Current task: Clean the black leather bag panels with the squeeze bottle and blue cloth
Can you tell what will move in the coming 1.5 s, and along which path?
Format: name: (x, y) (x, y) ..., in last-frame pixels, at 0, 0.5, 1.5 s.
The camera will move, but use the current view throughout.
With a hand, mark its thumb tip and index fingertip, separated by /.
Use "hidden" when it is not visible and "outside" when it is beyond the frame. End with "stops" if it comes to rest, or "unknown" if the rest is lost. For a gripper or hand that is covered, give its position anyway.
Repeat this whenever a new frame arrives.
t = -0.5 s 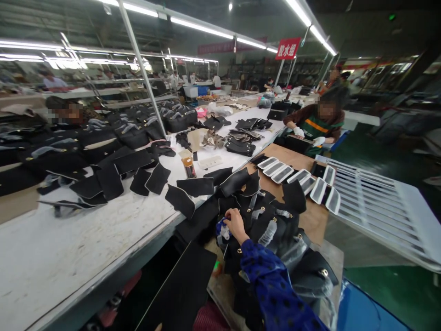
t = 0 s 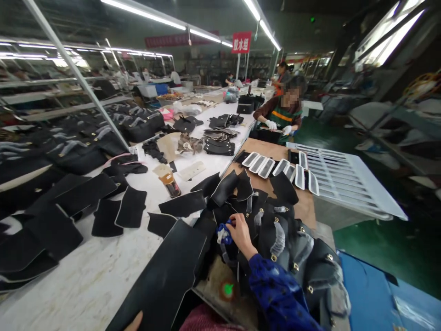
black leather bag panel: hidden (154, 227) (149, 213)
blue and white cloth: (225, 235) (220, 226) (212, 232)
right hand: (230, 223)/(230, 220) (224, 221)/(223, 213) (219, 220)/(217, 223)

